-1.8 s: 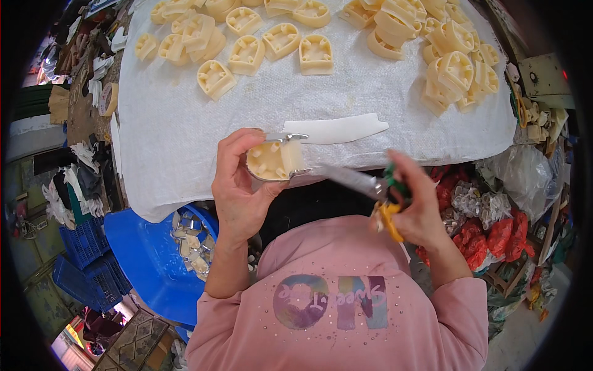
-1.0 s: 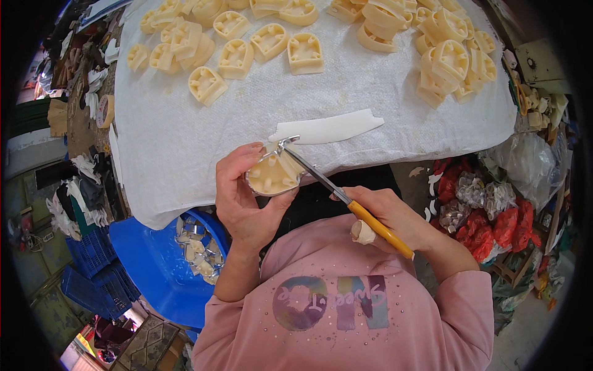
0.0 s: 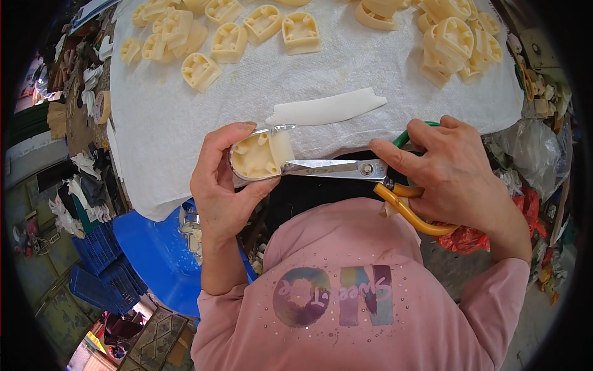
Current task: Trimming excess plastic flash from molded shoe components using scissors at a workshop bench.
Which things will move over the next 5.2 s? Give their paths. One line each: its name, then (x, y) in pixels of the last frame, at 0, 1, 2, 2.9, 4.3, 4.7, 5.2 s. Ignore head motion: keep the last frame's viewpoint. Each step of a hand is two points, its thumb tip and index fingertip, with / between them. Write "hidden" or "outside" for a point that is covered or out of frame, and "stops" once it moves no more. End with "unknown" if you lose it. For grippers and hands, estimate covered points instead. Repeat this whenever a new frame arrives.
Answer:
scissors with green and yellow handles: (372, 170) (366, 116) (236, 57) (256, 47) (304, 39) stops
silver-wrapped shoe heel: (260, 154) (242, 145) (237, 144) (239, 141) hidden hidden hidden
curved white strip: (326, 109) (326, 109) (326, 109) (326, 109) (279, 104) (257, 114) (252, 122)
cream plastic shoe heel: (301, 32) (301, 32) (301, 32) (301, 32) (301, 32) (299, 31) (329, 3)
left hand: (279, 180)/(246, 129) (258, 165)/(227, 130) (243, 165)/(226, 129) (245, 162)/(225, 128) (257, 165)/(274, 143) (241, 117)/(262, 88) (234, 127)/(256, 100)
right hand: (392, 197)/(387, 151) (393, 147)/(382, 91) (300, 63)/(287, 24) (270, 84)/(260, 53) (321, 123)/(315, 100) (335, 51)/(311, 22) (354, 10)/outside

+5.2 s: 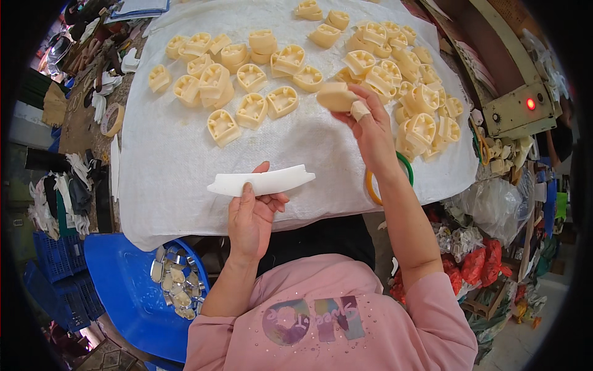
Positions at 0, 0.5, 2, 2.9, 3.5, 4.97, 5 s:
curved white strip: (261, 182) (265, 183) (243, 186) stops
cream plastic shoe heel: (335, 96) (350, 124) (288, 58) stops
cream plastic shoe heel: (282, 100) (282, 100) hidden (289, 82) stops
cream plastic shoe heel: (251, 109) (251, 109) (256, 111) (281, 102) stops
cream plastic shoe heel: (214, 82) (214, 82) (214, 82) (214, 82) (214, 82) (226, 75) (232, 66)
left hand: (247, 183)/(265, 164) (245, 181)/(266, 165) (233, 184)/(254, 168) (238, 186)/(259, 171) (241, 190)/(259, 174) stops
right hand: (352, 106)/(349, 82) (361, 128)/(353, 113) (272, 122)/(259, 103) (307, 98)/(292, 69) (246, 131)/(234, 126) (237, 76)/(219, 68) (239, 70)/(223, 61)

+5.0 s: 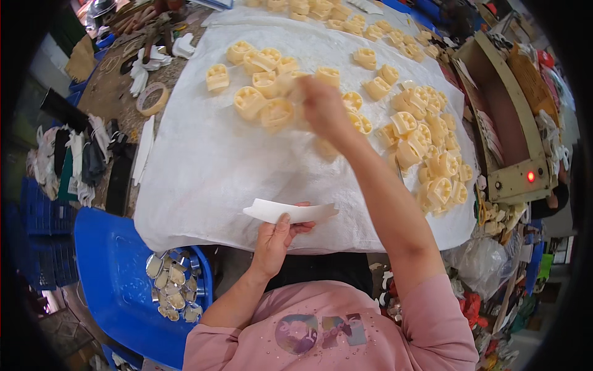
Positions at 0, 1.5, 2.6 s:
curved white strip: (291, 212) (332, 235) (346, 230)
cream plastic shoe heel: (298, 95) (372, 259) (364, 242)
left hand: (283, 214)/(302, 205) (337, 238)/(354, 220) (323, 233)/(326, 223)
right hand: (304, 101)/(291, 87) (368, 251)/(384, 252) (360, 253)/(361, 244)

